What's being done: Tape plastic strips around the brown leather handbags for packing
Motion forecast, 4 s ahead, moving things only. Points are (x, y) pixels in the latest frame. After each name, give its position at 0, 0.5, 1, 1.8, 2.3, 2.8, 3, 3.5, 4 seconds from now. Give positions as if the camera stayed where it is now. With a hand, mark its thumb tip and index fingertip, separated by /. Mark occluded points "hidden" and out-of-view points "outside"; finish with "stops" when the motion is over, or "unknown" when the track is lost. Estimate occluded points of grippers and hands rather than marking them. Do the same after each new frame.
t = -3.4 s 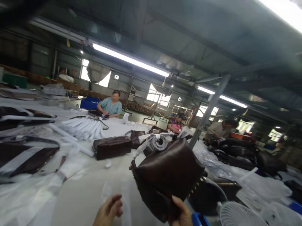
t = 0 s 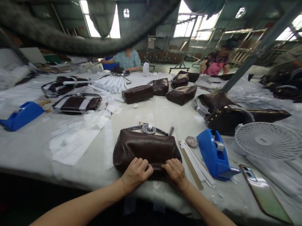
left hand: (145, 166)/(148, 167) (121, 158)/(121, 163) (121, 158)/(125, 159) (121, 163)/(136, 165) (120, 166)/(132, 161) (116, 150)/(113, 150) (120, 155)/(114, 151) (132, 171)/(142, 157) (131, 172)/(141, 165)
right hand: (164, 164)/(164, 170) (163, 163)/(163, 165) (168, 164)/(166, 164) (170, 171)/(169, 174) (147, 164)/(145, 149) (149, 161)/(145, 147) (148, 162)/(145, 148) (149, 165)/(146, 148) (151, 172)/(146, 152)

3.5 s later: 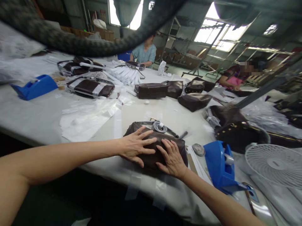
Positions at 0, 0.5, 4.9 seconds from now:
left hand: (142, 164)/(155, 153) (137, 165)/(150, 161) (154, 155)/(164, 142)
right hand: (157, 162)/(157, 146) (158, 169)/(157, 149) unknown

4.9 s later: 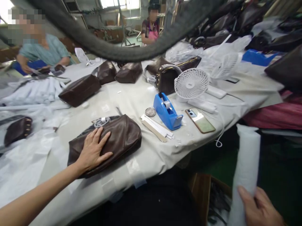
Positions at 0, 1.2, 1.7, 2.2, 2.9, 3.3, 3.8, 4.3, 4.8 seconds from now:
left hand: (112, 150)/(111, 132) (111, 156)/(116, 138) (111, 165)/(118, 142) (108, 162)/(120, 148) (112, 162)/(122, 153) (113, 162)/(122, 151) (115, 159)/(121, 151) (110, 164)/(116, 154) (104, 167)/(106, 149)

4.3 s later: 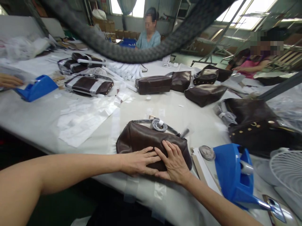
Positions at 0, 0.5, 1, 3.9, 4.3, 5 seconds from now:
left hand: (146, 174)/(158, 171) (138, 168)/(151, 156) (167, 184)/(183, 165) (172, 156)/(180, 152) (171, 160)/(180, 154) (171, 160)/(180, 155)
right hand: (155, 172)/(154, 148) (155, 173)/(155, 149) (162, 171)/(159, 150) (175, 109)/(169, 119) (193, 127)/(189, 123) (171, 134)/(172, 133)

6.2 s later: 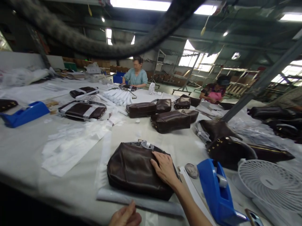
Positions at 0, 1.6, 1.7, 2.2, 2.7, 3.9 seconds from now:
brown leather handbag: (141, 169) (145, 168) (145, 168) (147, 164) (150, 162) (107, 117)
white foam padding roll: (134, 202) (131, 189) (133, 187) (138, 181) (142, 176) (58, 89)
left hand: (134, 198)/(132, 204) (140, 181)/(143, 178) unknown
right hand: (153, 159)/(152, 153) (139, 183)/(137, 174) (139, 182)/(136, 175) (146, 180)/(143, 172) (146, 173)/(144, 168) (141, 191)/(146, 178)

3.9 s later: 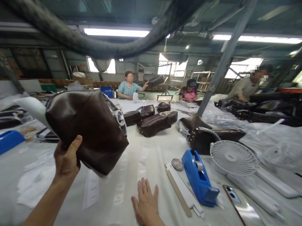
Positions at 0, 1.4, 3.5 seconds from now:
brown leather handbag: (87, 129) (126, 181) (128, 184)
left hand: (82, 134)/(75, 132) (129, 196)/(131, 196) (138, 206)/(143, 195)
right hand: (132, 194)/(137, 181) (154, 181)/(155, 173) (151, 152)/(154, 151)

